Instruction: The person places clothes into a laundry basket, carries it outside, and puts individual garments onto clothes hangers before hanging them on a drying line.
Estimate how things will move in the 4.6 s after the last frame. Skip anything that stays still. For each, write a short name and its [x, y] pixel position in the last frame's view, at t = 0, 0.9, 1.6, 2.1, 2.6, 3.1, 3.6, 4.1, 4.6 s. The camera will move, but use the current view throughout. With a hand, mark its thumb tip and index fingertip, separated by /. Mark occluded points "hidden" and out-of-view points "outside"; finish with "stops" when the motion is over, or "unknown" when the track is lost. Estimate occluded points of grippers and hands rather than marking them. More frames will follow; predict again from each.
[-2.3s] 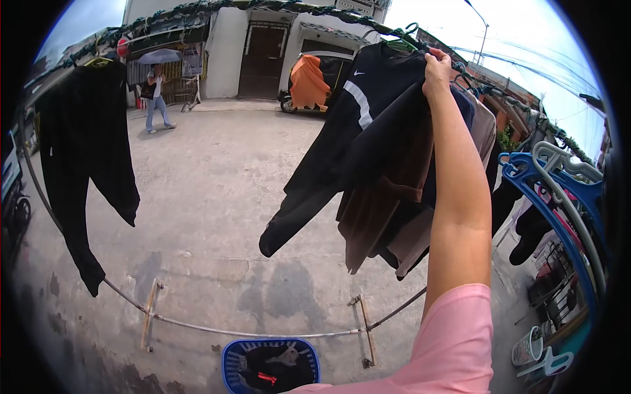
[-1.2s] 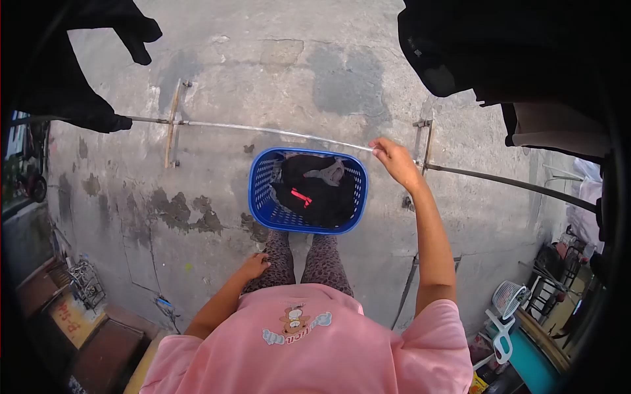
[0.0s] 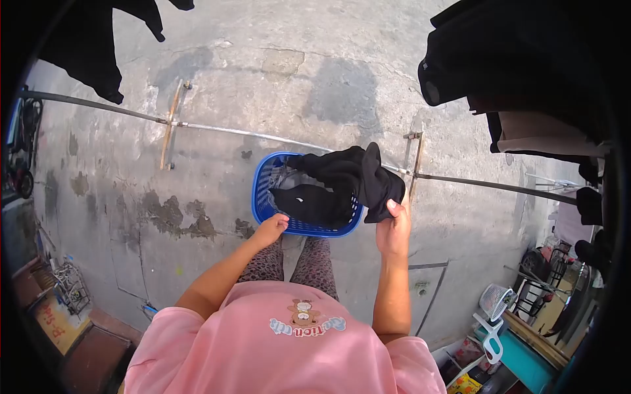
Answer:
black T-shirt with red print: [357, 177] [352, 267] [312, 287] [305, 324] [323, 352] [329, 328] [315, 309] outside [332, 388]
white plastic hanger: hidden hidden hidden hidden hidden hidden [481, 268] [413, 214] [445, 253]
left hand: [285, 226]/[286, 219] [354, 226]/[363, 226] [306, 284]/[315, 255] [279, 298]/[296, 298] [340, 330]/[372, 331] [312, 293]/[389, 284] [310, 281]/[393, 241] outside/[440, 383] outside
right hand: [391, 200]/[388, 173] [397, 268]/[407, 219] [330, 267]/[336, 264] [357, 308]/[365, 291] unknown

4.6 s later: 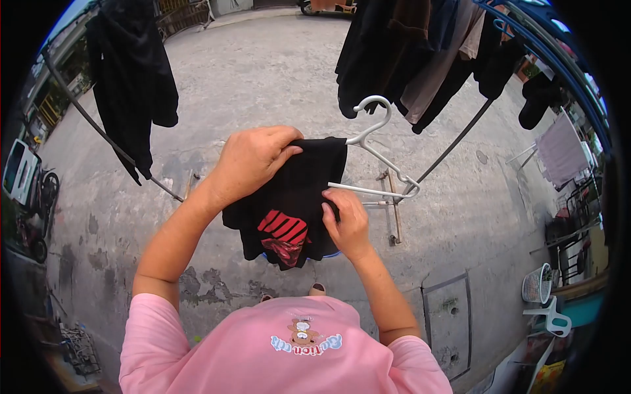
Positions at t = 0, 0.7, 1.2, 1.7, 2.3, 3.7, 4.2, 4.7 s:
black T-shirt with red print: [288, 202] [274, 216] [277, 222] [291, 209] [305, 204] [390, 22] [387, 28] [382, 29]
white plastic hanger: [357, 153] [272, 168] [281, 176] [294, 152] [309, 121] outside outside hidden
left hand: [296, 150]/[292, 140] [221, 182]/[220, 176] [236, 193]/[234, 184] [213, 149]/[212, 148] [255, 140]/[242, 142] [225, 249]/[226, 248] [234, 260]/[234, 258] [251, 285]/[249, 282]
right hand: [324, 207]/[331, 193] [343, 206]/[349, 202] [325, 192]/[330, 189] [366, 191]/[367, 184] [396, 165]/[394, 154] outside outside outside

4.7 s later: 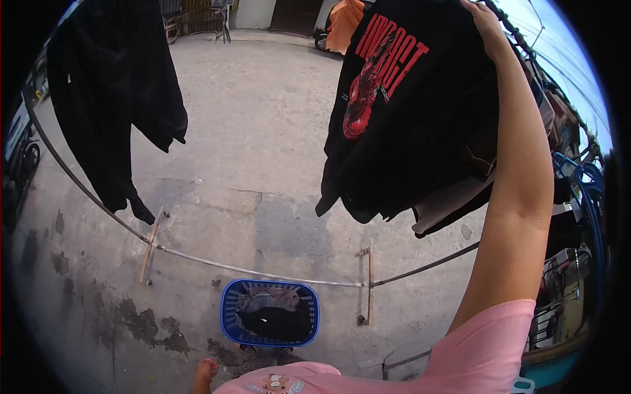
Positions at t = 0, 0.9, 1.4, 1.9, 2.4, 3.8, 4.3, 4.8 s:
black T-shirt with red print: [404, 98] outside stops
black T-shirt with blue lettering: [274, 322] [274, 322] [267, 309] [276, 312] [280, 337] [206, 378] [204, 358] [226, 378]
blue plastic hanger: hidden hidden hidden hidden hidden [605, 206] [604, 220] [281, 346]
left hand: [212, 363]/[210, 359] [249, 380]/[243, 370] [261, 363]/[254, 348] [271, 310]/[277, 307] [271, 322]/[277, 325] [188, 373]/[193, 367] [179, 347]/[196, 340] [217, 367]/[238, 357]
right hand: [462, 2]/outside [299, 330]/[298, 314] [288, 318]/[288, 316] [289, 315]/[284, 311] [341, 317]/[340, 310] unknown

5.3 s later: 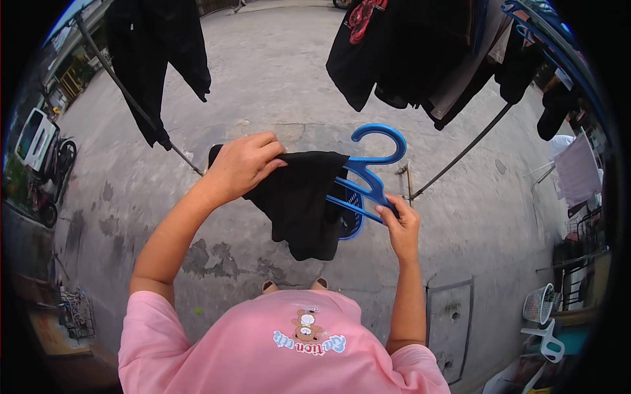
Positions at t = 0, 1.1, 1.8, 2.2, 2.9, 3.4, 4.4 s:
black T-shirt with blue lettering: [296, 197] [297, 215] [292, 204] [311, 217] [332, 85] [372, 5] [362, 46]
blue plastic hanger: [360, 175] [303, 163] [295, 145] [301, 138] outside outside hidden
left hand: [277, 169]/[278, 154] [231, 175]/[223, 170] [206, 151]/[204, 146] [233, 147]/[224, 140] [220, 106]/[221, 101] [228, 218]/[229, 217] [259, 227]/[260, 227]
right hand: [379, 209]/[383, 195] [372, 202]/[377, 199] [373, 193]/[376, 188] [388, 212]/[388, 190] [412, 15]/[423, 7] outside [338, 121]/[335, 117]

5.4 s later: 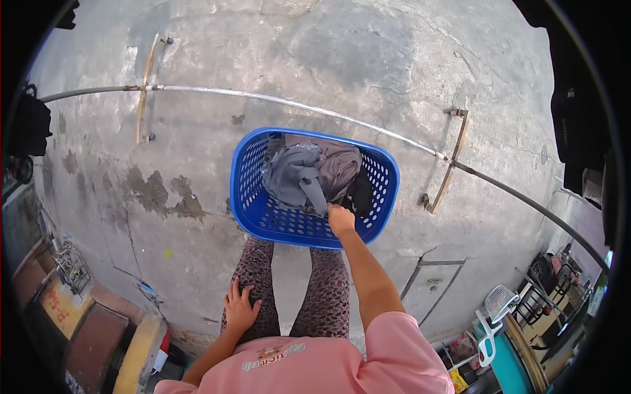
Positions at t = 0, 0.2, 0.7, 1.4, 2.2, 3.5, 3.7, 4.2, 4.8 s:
gray drawstring sweatpants: [296, 177] [295, 198] [356, 330] hidden outside outside [323, 368] [297, 337] [291, 377]
left hand: [259, 303]/[250, 287] [258, 297]/[251, 280] [277, 292]/[276, 258] [290, 329]/[284, 300] unknown
right hand: [332, 212]/[330, 209] [348, 248]/[345, 237] outside unknown

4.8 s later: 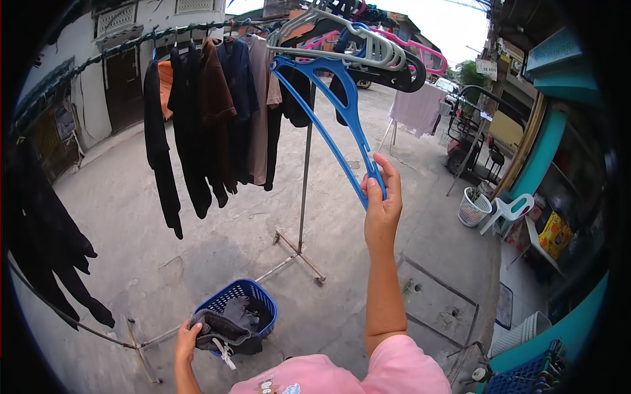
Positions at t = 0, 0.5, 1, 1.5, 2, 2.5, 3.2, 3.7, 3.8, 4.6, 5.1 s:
gray drawstring sweatpants: [225, 333] [221, 315] [224, 311] [201, 305] [183, 299] [142, 267] [65, 190] [60, 195] [58, 195] [70, 197] [71, 247]
blue plastic hanger: [337, 98] [335, 236] [256, 249] [212, 264] [151, 256] [101, 187] [47, 96] [43, 100] [42, 100] [43, 117] hidden
left hand: [200, 324]/[199, 320] [195, 296]/[196, 292] [196, 285]/[196, 279] [114, 303]/[103, 294] [94, 289]/[88, 269] [61, 329]/[63, 325] [101, 384]/[101, 383] [110, 380]/[111, 379] [111, 378]/[112, 377] [132, 367]/[134, 366] [150, 389]/[150, 387]
right hand: [374, 180]/[377, 157] [324, 292]/[328, 277] [248, 287]/[251, 283] [227, 260]/[227, 247] [175, 258]/[161, 254] [92, 202]/[87, 197] [28, 127]/[29, 120] [29, 126]/[31, 121] [27, 129]/[30, 122] [30, 133]/[32, 125] [140, 310]/[137, 310]

